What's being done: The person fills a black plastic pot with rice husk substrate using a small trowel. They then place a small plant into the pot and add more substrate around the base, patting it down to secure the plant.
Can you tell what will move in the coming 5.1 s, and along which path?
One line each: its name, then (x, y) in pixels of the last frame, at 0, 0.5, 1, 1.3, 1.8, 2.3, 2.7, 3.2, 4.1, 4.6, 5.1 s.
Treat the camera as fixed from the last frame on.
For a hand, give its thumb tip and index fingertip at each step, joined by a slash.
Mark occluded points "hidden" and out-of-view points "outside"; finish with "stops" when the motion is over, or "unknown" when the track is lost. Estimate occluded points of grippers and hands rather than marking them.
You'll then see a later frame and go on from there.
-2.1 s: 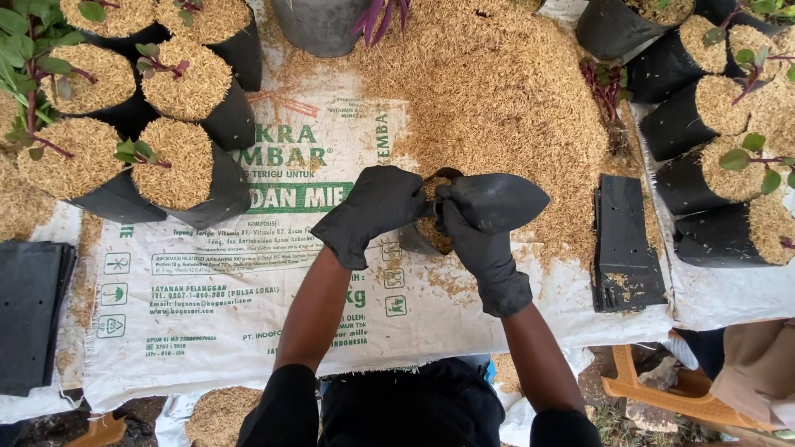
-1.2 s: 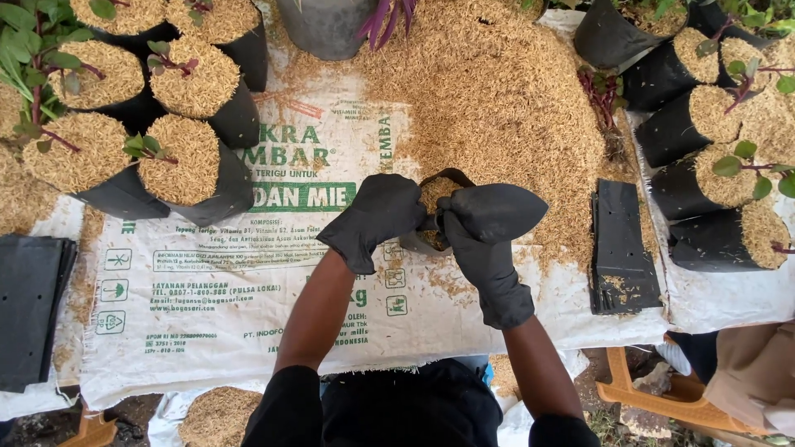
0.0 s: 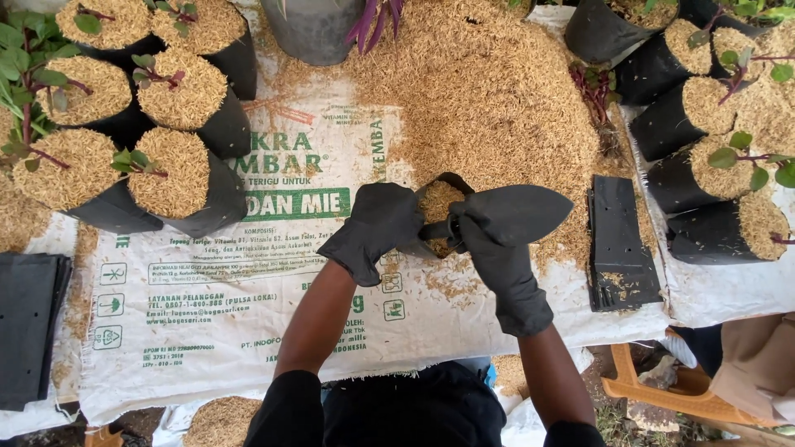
small black garden trowel: (499, 216) (544, 207) (490, 218) (530, 205) (527, 204) (523, 202) (534, 202) (520, 201) (506, 190) (507, 197) (514, 195)
left hand: (425, 222)/(399, 223) (448, 256)/(430, 211) (447, 266)/(434, 242) (462, 259)/(450, 241) (466, 262)/(459, 248) (479, 254)/(469, 244) (468, 190)/(461, 172) (454, 184)/(450, 167) (441, 181)/(439, 170) (446, 186)/(440, 156) (426, 192)/(407, 193)
right hand: (471, 213)/(465, 208) (503, 198)/(496, 193) (458, 219)/(465, 215) (499, 205)/(494, 210) (487, 206)/(486, 216) (493, 195)/(503, 184) (499, 192)/(501, 184) (490, 194)/(492, 185) (473, 203)/(478, 212) (471, 205)/(475, 202) (474, 190)/(471, 181)

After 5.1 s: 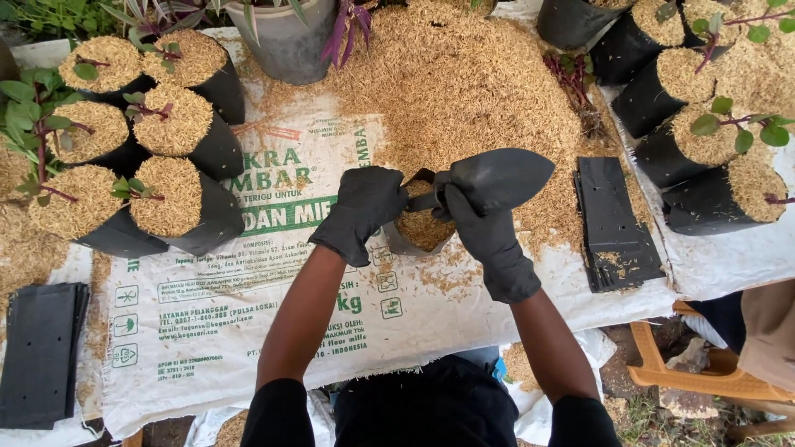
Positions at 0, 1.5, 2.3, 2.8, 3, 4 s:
small black garden trowel: (486, 185) (505, 234) (489, 174) (492, 197) (474, 208) (530, 248)
left hand: (408, 194)/(390, 196) (408, 261)/(389, 199) (410, 254)/(389, 198) stops
right hand: (447, 185)/(445, 177) (519, 251)/(519, 236) (494, 195)/(505, 179) (530, 209)/(534, 181) (529, 222)/(531, 194) (543, 262)/(549, 256)

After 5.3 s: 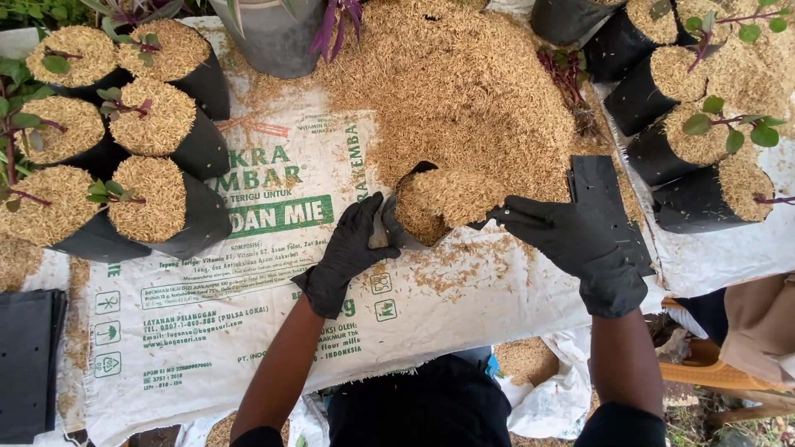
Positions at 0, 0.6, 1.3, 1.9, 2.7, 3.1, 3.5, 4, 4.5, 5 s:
small black garden trowel: (482, 207) (524, 209) (567, 152) (491, 178) (503, 191) (495, 176) (513, 175) (501, 183) (486, 185) (515, 177)
left hand: (401, 253)/(380, 196) (402, 251)/(382, 194) (408, 250)/(382, 192) (411, 253)/(384, 195) stops
right hand: (511, 223)/(511, 197) (541, 228)/(538, 220) (496, 181)/(503, 159) (427, 203)/(430, 187) (453, 197)/(440, 187) (450, 176)/(444, 165) (468, 181)/(466, 174) (461, 196)/(453, 196) (445, 183)/(435, 178) (478, 171)/(479, 153)

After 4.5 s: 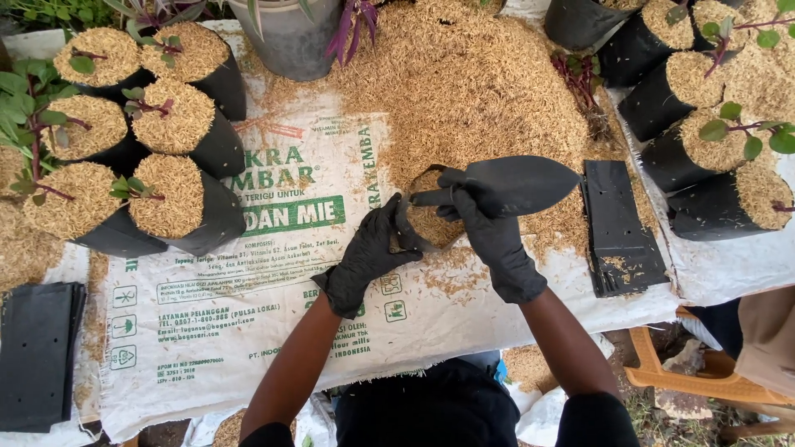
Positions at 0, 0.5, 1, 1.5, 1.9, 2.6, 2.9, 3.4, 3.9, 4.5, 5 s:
small black garden trowel: (499, 189) (528, 182) (522, 191) (503, 186) (514, 187) (508, 186) (493, 187) (491, 191) (545, 191) (523, 235) (494, 193)
right hand: (458, 186)/(448, 181) (491, 175)/(492, 158) (482, 194)/(479, 193) (458, 187)/(450, 187) (466, 186)/(457, 183) (463, 186)/(454, 180) (453, 190)/(446, 186) (454, 193)/(447, 196) (514, 181)/(480, 176) (538, 256)/(535, 237) (503, 210)/(508, 207)

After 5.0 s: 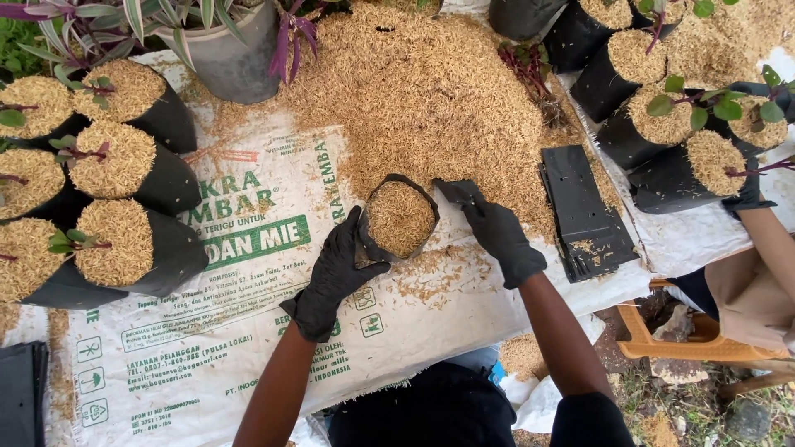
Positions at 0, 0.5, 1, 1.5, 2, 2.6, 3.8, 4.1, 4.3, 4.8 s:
purple-stemmed seedling with green leaves: hidden hidden hidden hidden hidden hidden (533, 39) (466, 92) (412, 166) (379, 206)
right hand: (467, 208)/(473, 204) (452, 203)/(466, 196) (494, 198)/(496, 197) (478, 202)/(485, 205) (514, 109)/(513, 105) (540, 82)/(543, 79) (512, 61)/(520, 50) (442, 131)/(445, 118) (404, 202)/(409, 188) (400, 219)/(394, 206)

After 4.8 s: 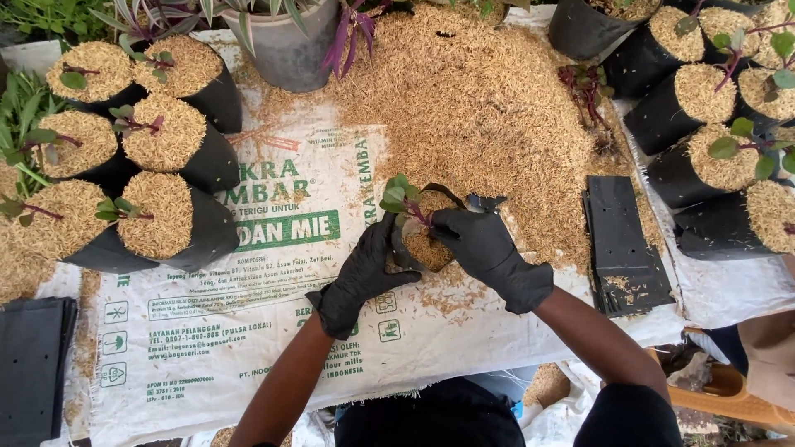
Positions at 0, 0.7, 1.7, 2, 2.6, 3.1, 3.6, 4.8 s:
purple-stemmed seedling with green leaves: (416, 212) (413, 224) (446, 201) (416, 220) (425, 209) stops
left hand: (424, 275)/(395, 212) (429, 269)/(399, 219) (422, 238)/(418, 223) (414, 234)/(405, 210) (433, 221)/(434, 206) (435, 224)/(431, 205) (435, 223)/(431, 206) (426, 215)/(420, 196)
right hand: (436, 229)/(431, 215) (429, 232)/(426, 219) (445, 223)/(452, 210) (437, 230)/(432, 222) (429, 230)/(435, 224) (446, 225)/(448, 207) (442, 221)/(445, 206) (434, 226)/(442, 214)

